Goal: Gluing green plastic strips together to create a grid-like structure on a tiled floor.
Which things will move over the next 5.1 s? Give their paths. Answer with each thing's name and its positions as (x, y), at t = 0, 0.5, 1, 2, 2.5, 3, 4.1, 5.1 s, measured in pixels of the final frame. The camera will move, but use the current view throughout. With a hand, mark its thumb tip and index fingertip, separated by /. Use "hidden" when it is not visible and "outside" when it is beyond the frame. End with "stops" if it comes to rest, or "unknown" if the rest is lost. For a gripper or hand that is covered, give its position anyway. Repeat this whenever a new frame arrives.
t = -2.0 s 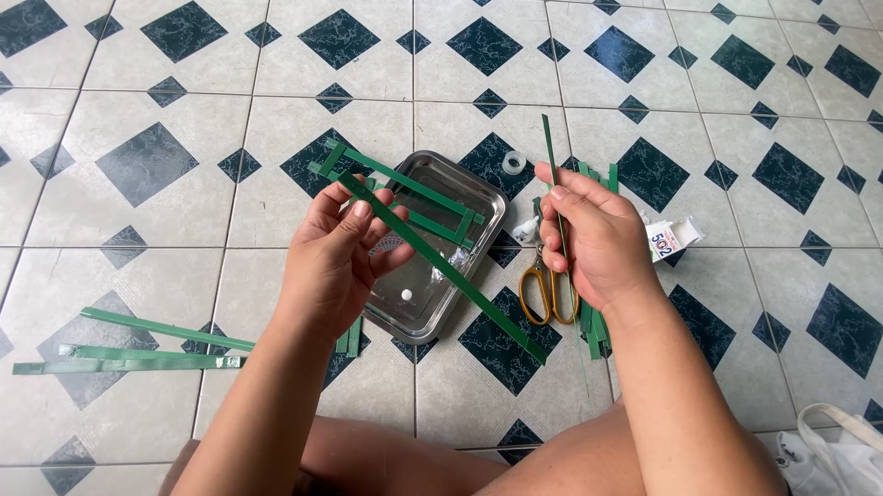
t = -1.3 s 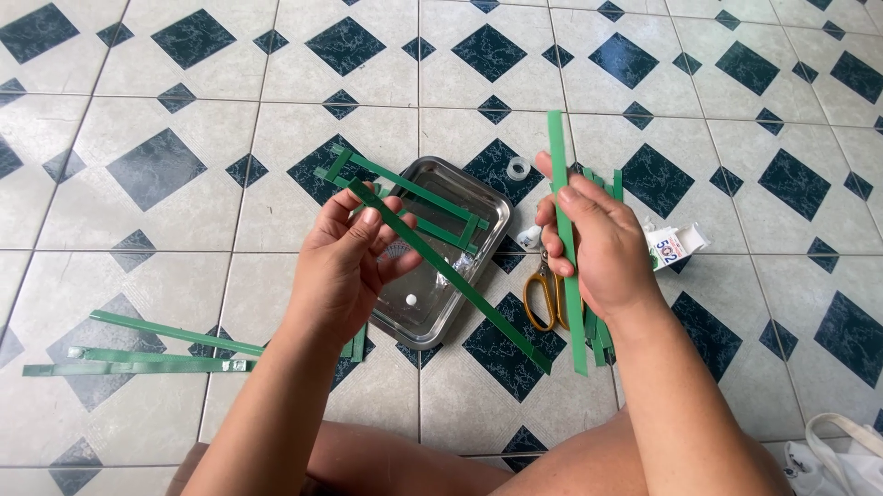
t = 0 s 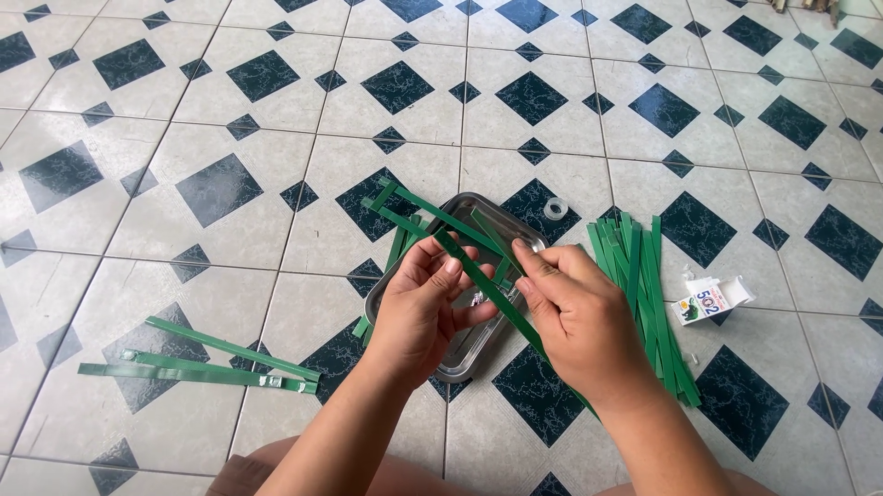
green plastic strip: (519, 324) (517, 316) (514, 319) (498, 310) (482, 300) (480, 303) (519, 330) (524, 334)
green plastic strip: (541, 295) (527, 308) (518, 310) (558, 292) (527, 299) (525, 304) (523, 328) (530, 331)
left hand: (456, 260)/(459, 236) (464, 260)/(464, 238) (466, 258)/(467, 239) (455, 251)/(452, 231) (466, 262)/(462, 237) (458, 259)/(455, 234) (472, 268)/(471, 244) (475, 268)/(474, 245)
right hand: (525, 280)/(510, 243) (506, 284)/(491, 260) (503, 287)/(485, 262) (555, 264)/(557, 231) (518, 295)/(519, 267) (523, 295)/(522, 270) (504, 302)/(497, 272) (503, 302)/(492, 272)

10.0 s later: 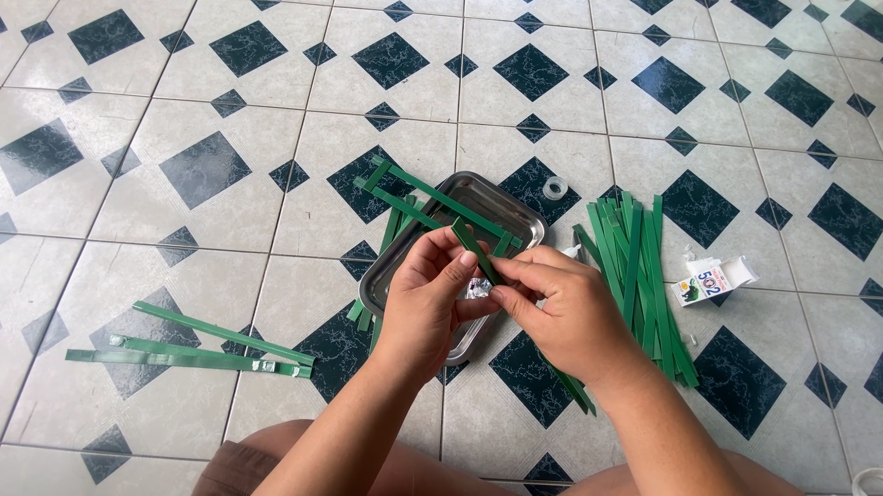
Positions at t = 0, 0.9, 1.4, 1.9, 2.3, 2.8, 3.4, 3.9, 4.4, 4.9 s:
green plastic strip: (519, 317) (513, 317) (512, 319) (458, 271) (449, 266) (452, 266) (469, 279) (516, 325) stops
green plastic strip: (526, 314) (518, 314) (515, 318) (461, 270) (452, 263) (455, 264) (472, 278) (520, 323) stops
left hand: (469, 254)/(472, 232) (469, 250)/(468, 229) (469, 250)/(466, 229) (383, 208)/(383, 195) (370, 203)/(369, 189) (375, 205)/(372, 190) (400, 213)/(398, 198) (478, 256)/(476, 233) (494, 267)/(490, 241) (497, 267)/(493, 241)
right hand: (492, 284)/(485, 258) (490, 284)/(484, 259) (488, 285)/(484, 260) (525, 340)/(513, 319) (530, 358)/(515, 334) (526, 362)/(512, 340) (529, 318)/(518, 284) (509, 267)/(486, 253) (513, 273)/(495, 243) (513, 276)/(492, 246)

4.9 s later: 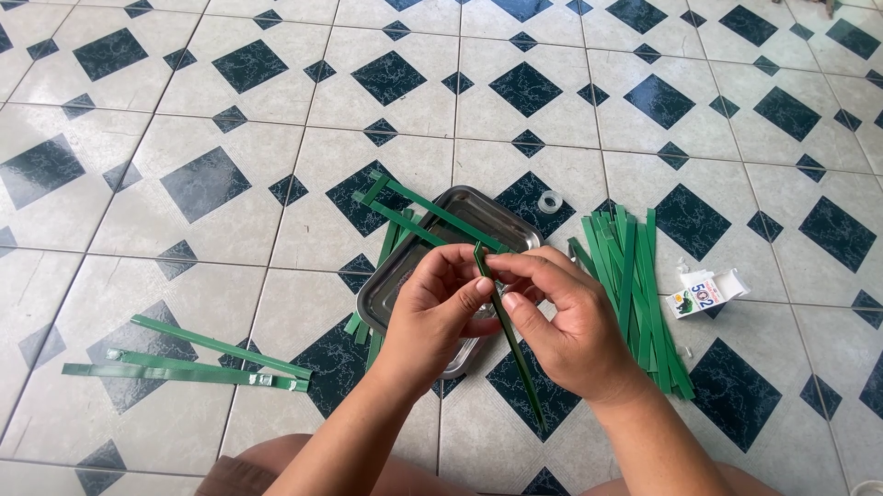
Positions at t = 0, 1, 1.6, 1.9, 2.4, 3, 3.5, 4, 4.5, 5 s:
green plastic strip: (510, 336) (510, 336) (513, 339) (513, 339) (515, 347) (508, 338) (506, 333) (509, 339) (521, 324) (542, 311)
green plastic strip: (513, 335) (513, 335) (516, 338) (517, 337) (520, 346) (512, 337) (510, 332) (513, 337) (524, 323) (543, 310)
left hand: (494, 282)/(490, 256) (489, 281)/(484, 257) (486, 280)/(484, 257) (487, 279)/(483, 254) (488, 283)/(487, 256) (475, 271)/(472, 248) (470, 267)/(466, 242) (473, 268)/(470, 244) (476, 266)/(472, 246) (459, 260)/(456, 262)
right hand: (510, 291)/(489, 262) (506, 296)/(484, 262) (504, 296)/(481, 260) (524, 285)/(504, 251) (512, 290)/(485, 296) (487, 313)/(483, 292) (485, 311)/(482, 293) (485, 314)/(486, 301) (493, 306)/(500, 291) (512, 295)/(510, 284)

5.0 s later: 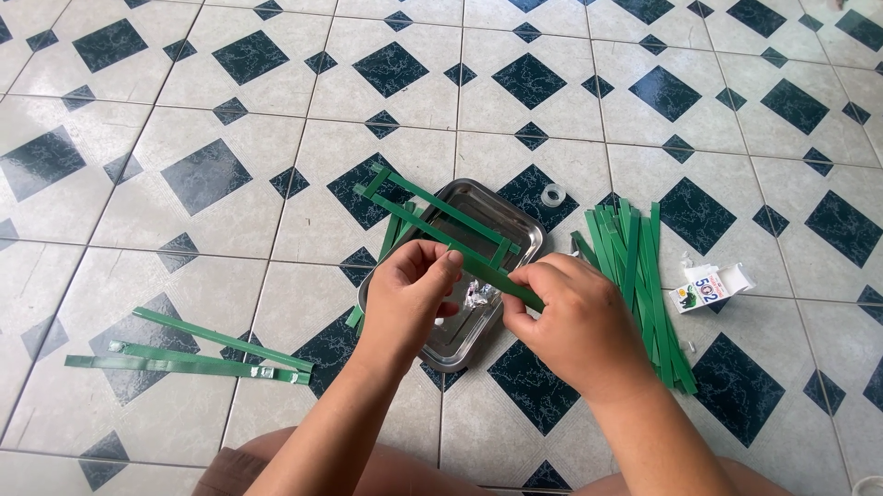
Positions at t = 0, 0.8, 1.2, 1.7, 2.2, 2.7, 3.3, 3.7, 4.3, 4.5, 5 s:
green plastic strip: (544, 306) (544, 309) (544, 310) (543, 310) (543, 311) (543, 312) (543, 312) (543, 314) (542, 313) (543, 313) (514, 349)
green plastic strip: (545, 304) (545, 307) (546, 308) (545, 309) (544, 309) (545, 311) (544, 311) (545, 312) (543, 312) (544, 312) (516, 347)
left hand: (460, 254)/(458, 256) (451, 256)/(455, 254) (448, 257)/(454, 253) (447, 255)/(453, 254) (453, 262)/(459, 260) (457, 266)/(460, 264) (454, 267)/(459, 264) (459, 270)/(463, 265) (466, 275)/(468, 273) (468, 275)/(470, 273) (496, 285)/(491, 278)
right hand: (514, 289)/(512, 278) (514, 297)/(513, 283) (515, 298)/(512, 283) (514, 298)/(513, 284) (510, 300)/(512, 285) (511, 299)/(512, 287) (509, 299)/(510, 287) (511, 301)/(512, 289) (512, 299)/(511, 286) (512, 302)/(512, 286) (486, 309)/(490, 294)

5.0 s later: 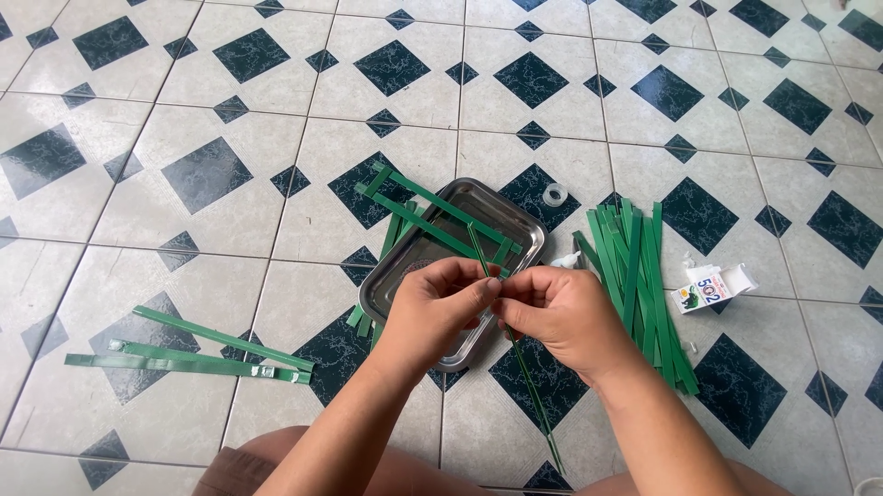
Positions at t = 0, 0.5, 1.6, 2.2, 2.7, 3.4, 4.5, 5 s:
green plastic strip: (516, 347) (506, 350) (502, 368) (500, 368) (500, 366) (495, 348) (495, 335) (488, 305)
green plastic strip: (517, 346) (507, 349) (506, 367) (504, 367) (504, 364) (499, 347) (496, 335) (491, 304)
left hand: (498, 284)/(493, 276) (499, 280)/(494, 273) (447, 252)/(468, 245) (448, 261)/(471, 251) (455, 260)/(472, 259) (453, 258)/(470, 260) (484, 276)/(495, 284) (401, 231)/(423, 232)
right hand: (487, 308)/(492, 293) (487, 308)/(485, 300) (485, 328)/(477, 324) (483, 333)/(474, 326) (485, 334)/(473, 327) (476, 319)/(472, 306) (517, 275)/(508, 266) (519, 297)/(504, 310)

